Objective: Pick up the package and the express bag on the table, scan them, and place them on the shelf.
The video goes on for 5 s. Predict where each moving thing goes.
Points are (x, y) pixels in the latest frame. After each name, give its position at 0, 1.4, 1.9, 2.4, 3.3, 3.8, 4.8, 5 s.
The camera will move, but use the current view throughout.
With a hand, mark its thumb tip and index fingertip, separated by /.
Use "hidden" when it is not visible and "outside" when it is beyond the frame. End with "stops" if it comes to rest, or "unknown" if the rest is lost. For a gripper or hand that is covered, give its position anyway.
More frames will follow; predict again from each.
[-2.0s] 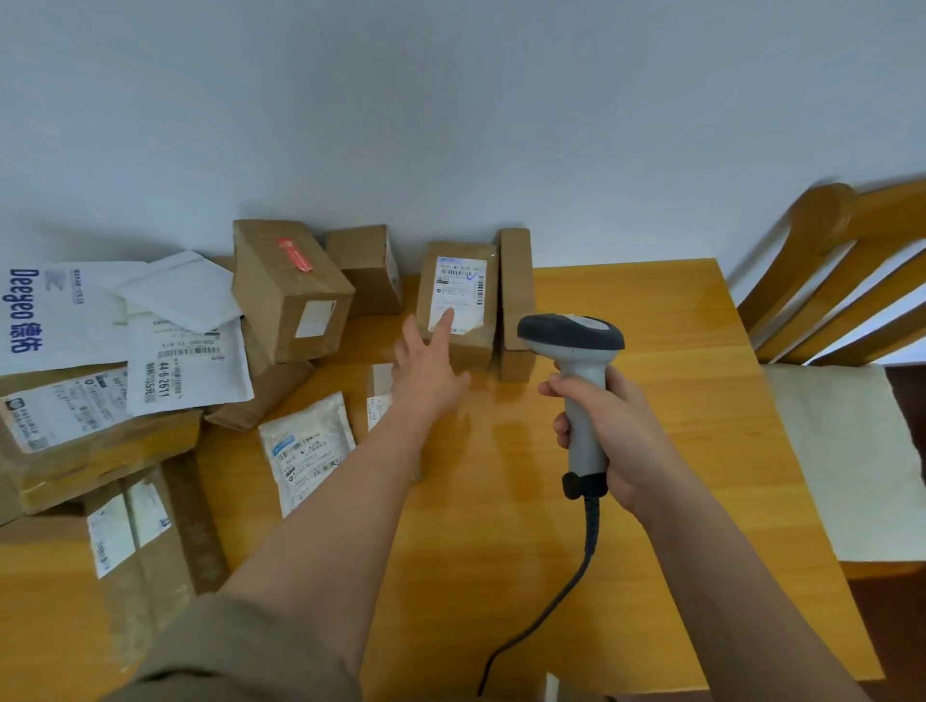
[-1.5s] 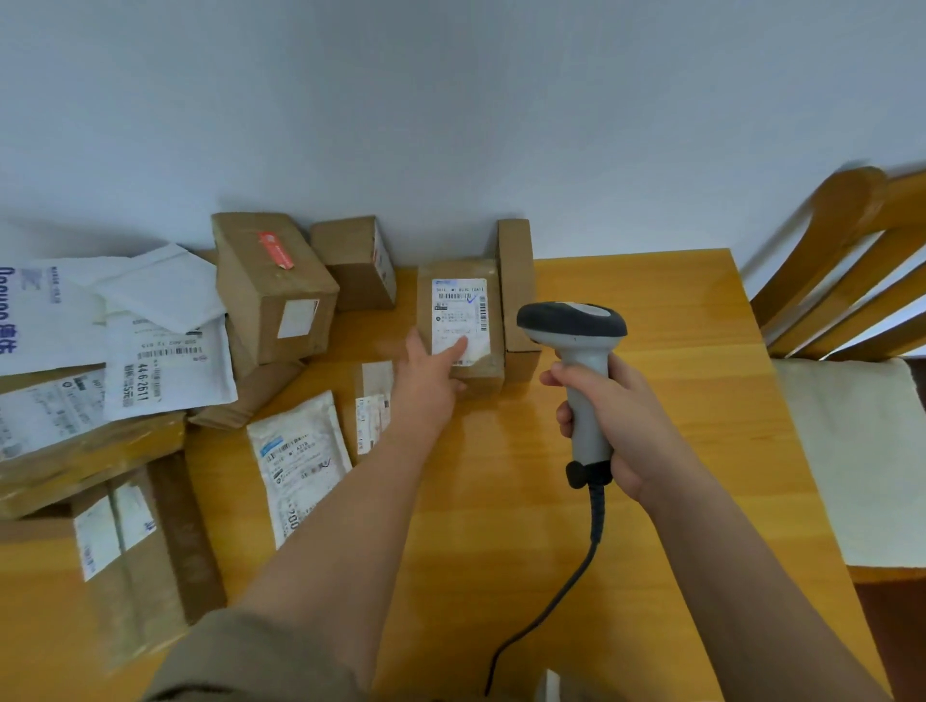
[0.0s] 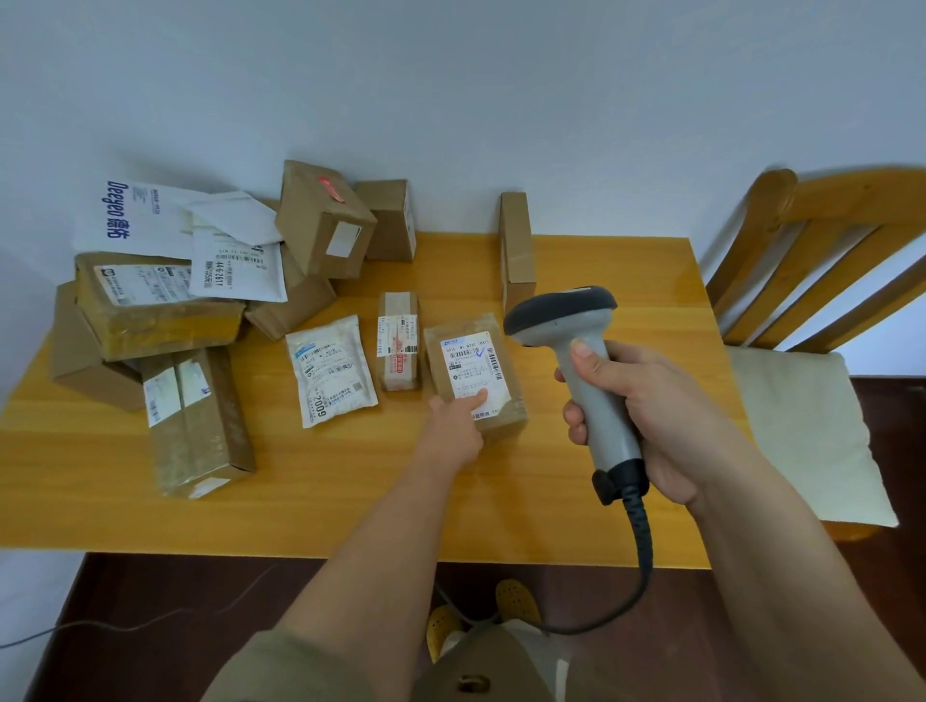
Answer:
gray handheld barcode scanner: (582, 365) outside hidden hidden hidden hidden hidden hidden
taped brown box with check-marked label: (475, 376) outside hidden hidden hidden hidden hidden hidden
left hand: (477, 429)/(479, 386) outside unknown
right hand: (559, 345)/(546, 362) outside unknown

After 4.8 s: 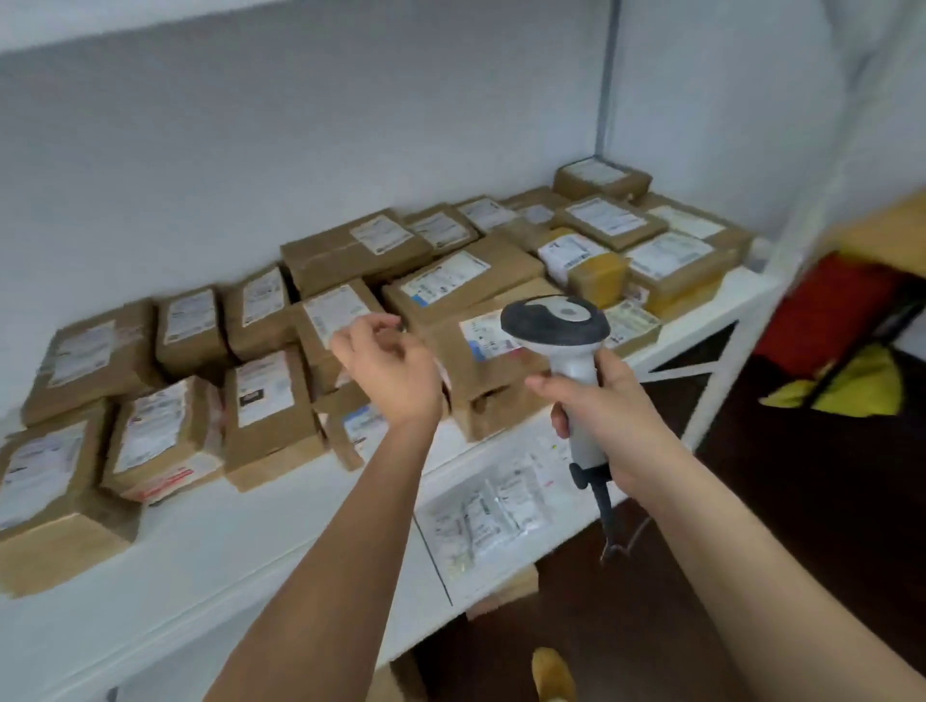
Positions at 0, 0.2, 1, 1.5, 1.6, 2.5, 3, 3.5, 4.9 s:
gray handheld barcode scanner: (570, 365) (820, 354) outside outside outside outside outside outside outside
left hand: (393, 346)/(394, 321) (572, 287)/(589, 262) outside outside outside outside outside outside outside
right hand: (529, 379)/(543, 358) (763, 356)/(779, 336) outside outside outside outside outside outside outside

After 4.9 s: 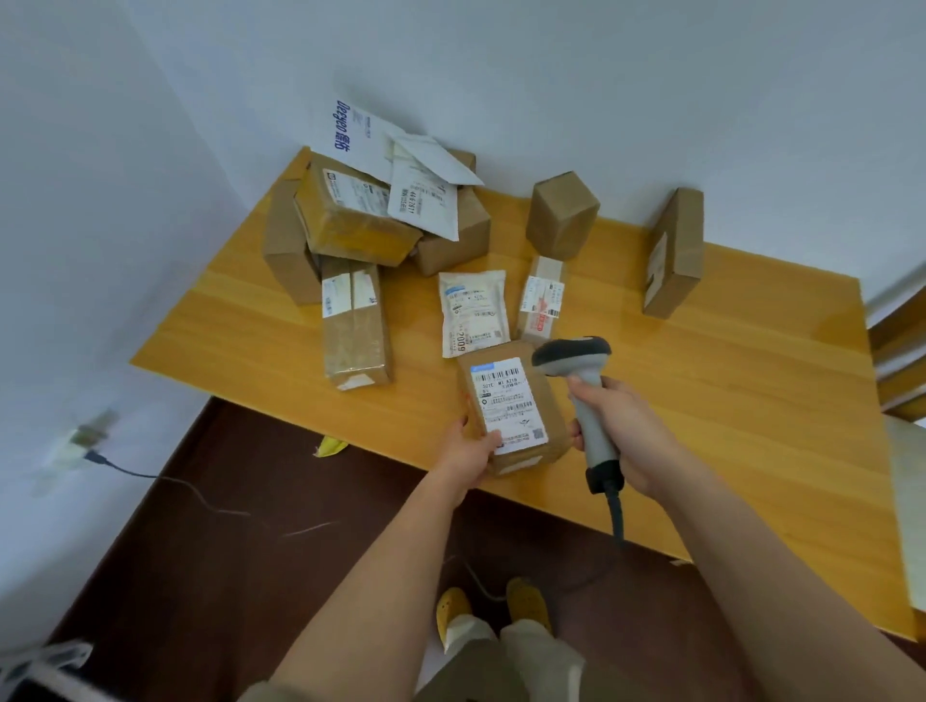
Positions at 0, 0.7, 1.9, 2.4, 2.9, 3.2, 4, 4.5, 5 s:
gray handheld barcode scanner: (584, 391) (669, 378) (696, 368) (701, 376) (535, 437) (330, 583) hidden hidden hidden
brown box with red sticker and blue-cornered label: (511, 407) (540, 398) (541, 398) (541, 396) (452, 437) (170, 665) hidden hidden hidden
left hand: (498, 429)/(470, 415) (532, 421)/(507, 407) (529, 419)/(512, 406) (562, 433)/(531, 426) (461, 491)/(438, 480) outside/(178, 684) unknown
right hand: (561, 379)/(561, 386) (643, 378)/(639, 392) (666, 362)/(662, 376) (676, 370)/(670, 393) (508, 473)/(519, 429) (282, 658)/(300, 561) unknown

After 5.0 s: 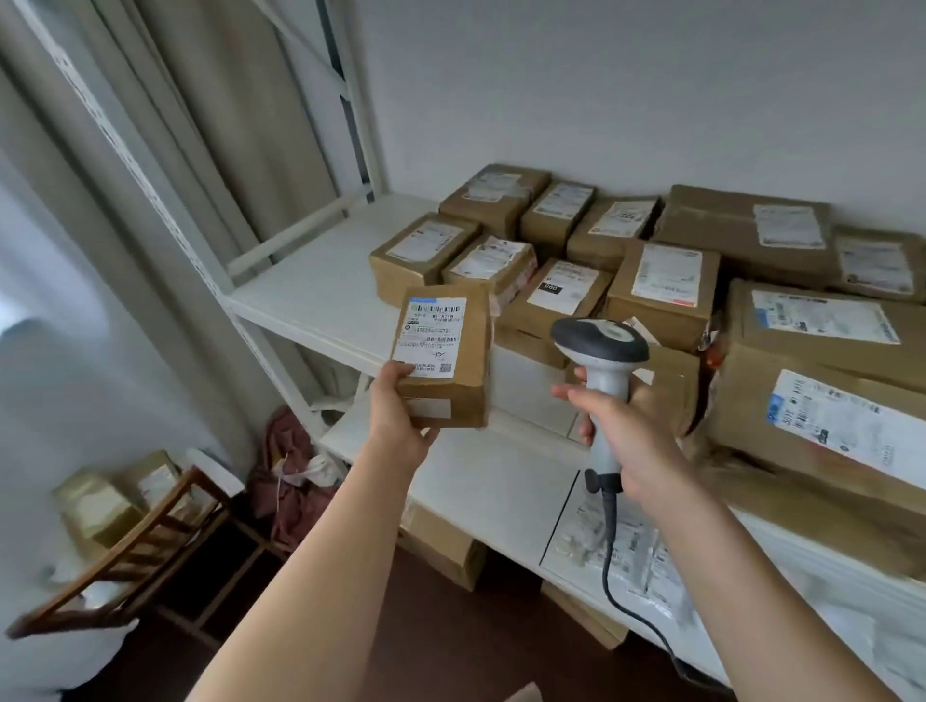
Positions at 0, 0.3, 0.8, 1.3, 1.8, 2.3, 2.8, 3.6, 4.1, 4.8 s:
gray handheld barcode scanner: (605, 382) (573, 377) (580, 374) outside hidden hidden hidden hidden hidden hidden
brown box with red sticker and blue-cornered label: (441, 352) (431, 337) (437, 326) (425, 324) stops
left hand: (418, 370)/(427, 369) (401, 338)/(382, 358) (391, 320)/(367, 356) (637, 364)/(666, 348) unknown
right hand: (565, 391)/(571, 377) (539, 385)/(542, 370) (545, 380)/(551, 365) (869, 492)/(884, 466) unknown

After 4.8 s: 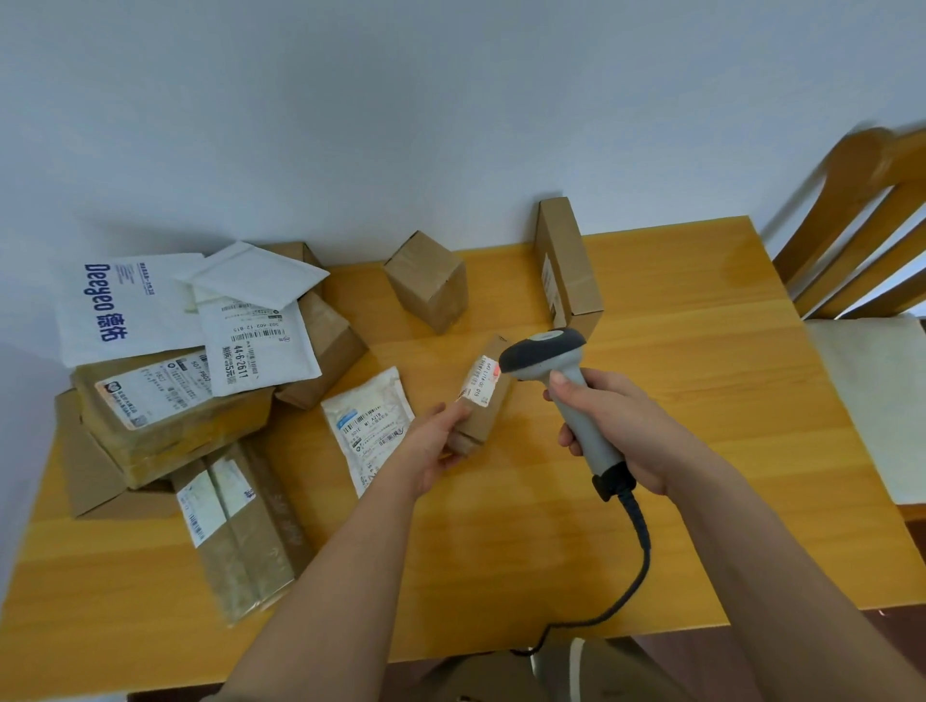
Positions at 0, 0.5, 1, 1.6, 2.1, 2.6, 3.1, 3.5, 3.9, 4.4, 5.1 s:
gray handheld barcode scanner: (564, 391) (597, 375) (629, 370) (636, 372) (616, 371) (555, 336) (283, 698) hidden hidden hidden hidden
narrow brown box with red-stamped label: (483, 392) (475, 393) (476, 393) (477, 394) (466, 395) (427, 403) outside hidden hidden hidden hidden
left hand: (470, 409)/(459, 411) (458, 405)/(435, 395) (456, 411)/(433, 389) (455, 414)/(433, 385) (447, 415)/(422, 383) (416, 440)/(404, 423) outside unknown
right hand: (544, 372)/(537, 389) (580, 357)/(569, 375) (610, 351)/(596, 372) (613, 356)/(602, 379) (595, 351)/(584, 375) (510, 343)/(516, 336) outside/(213, 677) unknown

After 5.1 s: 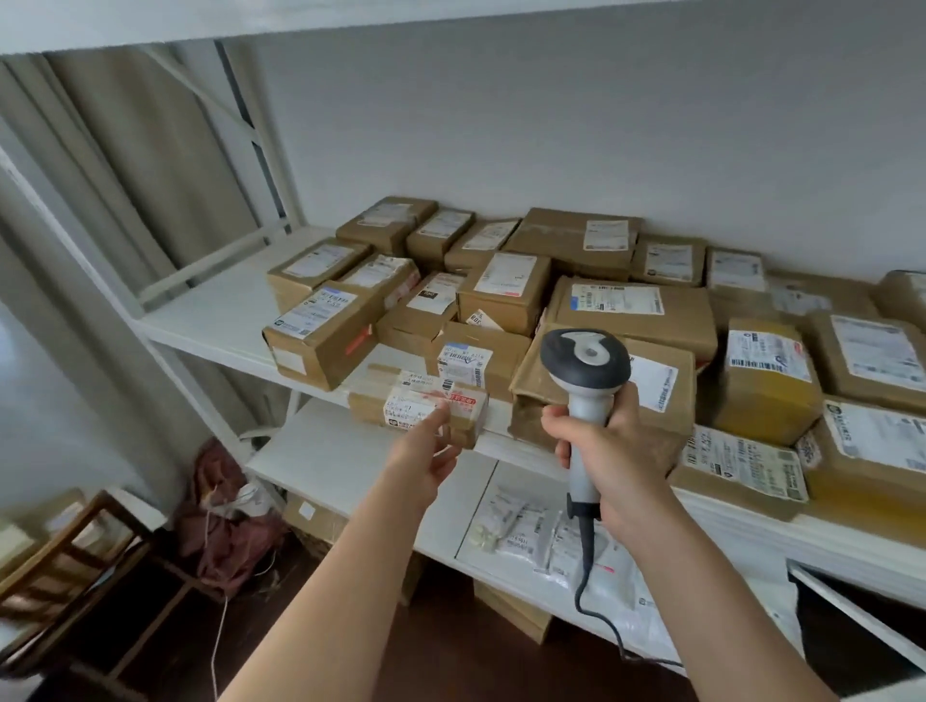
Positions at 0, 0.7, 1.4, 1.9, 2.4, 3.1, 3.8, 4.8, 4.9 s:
gray handheld barcode scanner: (587, 401) (593, 403) outside hidden hidden hidden hidden hidden hidden
narrow brown box with red-stamped label: (418, 405) (430, 379) (538, 425) hidden hidden hidden hidden hidden hidden
left hand: (453, 406)/(453, 424) (496, 408)/(483, 413) outside unknown
right hand: (542, 421)/(573, 383) (548, 405)/(590, 372) outside unknown

